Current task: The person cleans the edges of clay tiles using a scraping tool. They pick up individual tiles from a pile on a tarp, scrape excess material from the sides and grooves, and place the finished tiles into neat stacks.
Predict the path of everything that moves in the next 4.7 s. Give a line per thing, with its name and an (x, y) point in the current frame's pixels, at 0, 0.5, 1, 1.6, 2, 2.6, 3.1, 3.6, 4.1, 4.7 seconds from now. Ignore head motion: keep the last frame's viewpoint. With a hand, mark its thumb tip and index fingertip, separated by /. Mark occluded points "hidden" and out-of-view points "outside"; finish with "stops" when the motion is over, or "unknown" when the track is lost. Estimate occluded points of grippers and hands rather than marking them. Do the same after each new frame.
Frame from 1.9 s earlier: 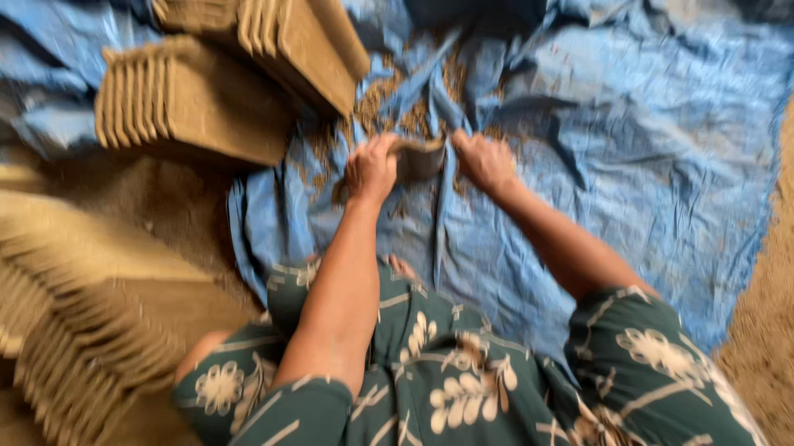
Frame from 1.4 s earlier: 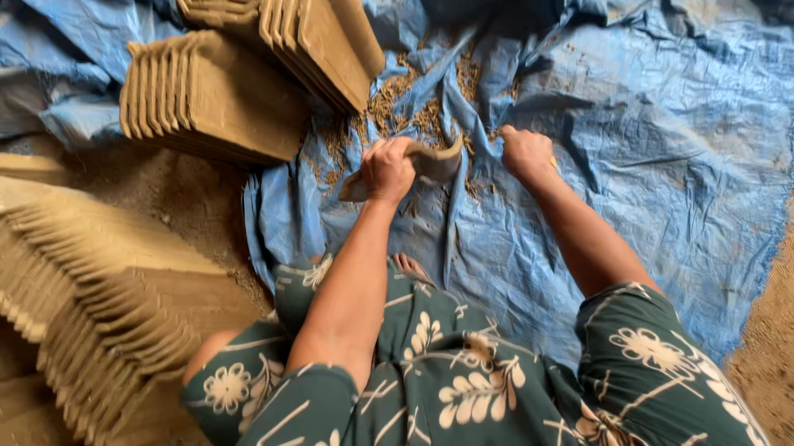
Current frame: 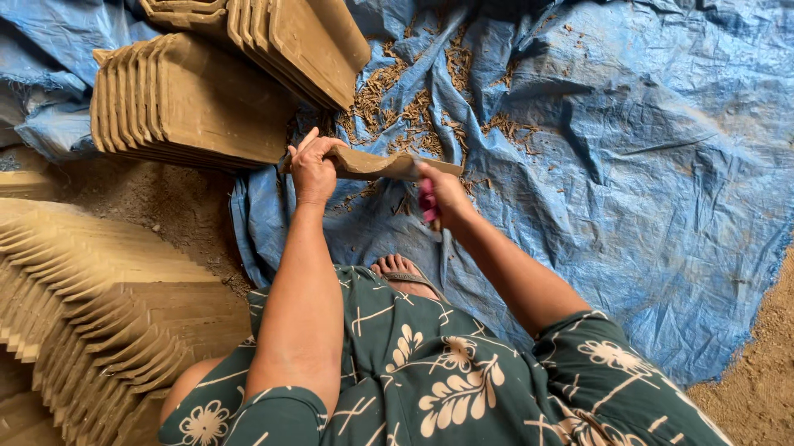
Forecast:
curved clay roof tile: (370, 165) (380, 172) (391, 166) (422, 155) (418, 156) (410, 154) (403, 149) (384, 162) (426, 134) (432, 139)
scraping knife with pink handle: (426, 190) (463, 198) (443, 200) hidden hidden hidden (480, 145) (444, 152) (397, 160) (449, 117)
left hand: (325, 155)/(345, 150) (336, 146)/(321, 119) (361, 162)/(354, 150) (387, 184)/(398, 168) (379, 178)/(389, 161) (376, 178)/(378, 159) (357, 177)/(354, 153) (348, 198)/(333, 164) (409, 164)/(403, 152) (424, 165)/(417, 151)
right hand: (418, 167)/(424, 190) (452, 182)/(456, 198) (441, 196)/(445, 202) (448, 160)/(439, 151) (467, 144)/(462, 139) (419, 152)/(415, 147) (462, 155)/(477, 132) (390, 136)/(399, 130) (422, 165)/(427, 166) (467, 109)/(476, 113)

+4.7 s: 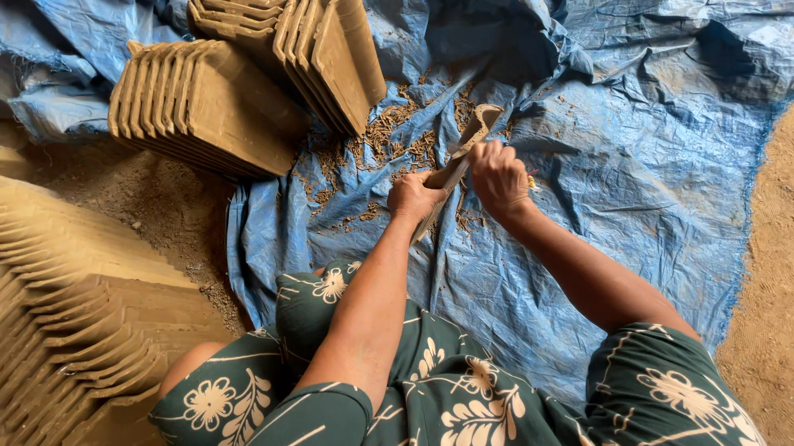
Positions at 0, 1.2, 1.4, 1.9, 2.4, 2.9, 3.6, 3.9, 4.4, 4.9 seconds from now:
curved clay roof tile: (453, 167) (462, 173) (464, 165) (463, 169) (428, 142) (436, 168) (410, 86) (373, 57) (207, 121) hidden
scraping knife with pink handle: (469, 151) (498, 132) (504, 126) (488, 122) (471, 118) (452, 114) (418, 39) (379, 13) (265, 134) (178, 349)
left hand: (443, 189)/(436, 177) (449, 189)/(448, 174) (449, 190)/(450, 174) (451, 188)/(451, 173) (385, 137)/(375, 119) (463, 181)/(441, 144) (417, 102)/(409, 98) (369, 73)/(371, 64) (236, 158)/(241, 138) outside
right hand: (486, 147)/(494, 152) (499, 145)/(500, 149) (507, 148)/(511, 145) (476, 201)/(484, 199) (486, 197)/(485, 206) (438, 128)/(456, 135) (411, 52)/(420, 60) (378, 28)/(383, 33) (223, 98)/(209, 99) (135, 411)/(140, 400)

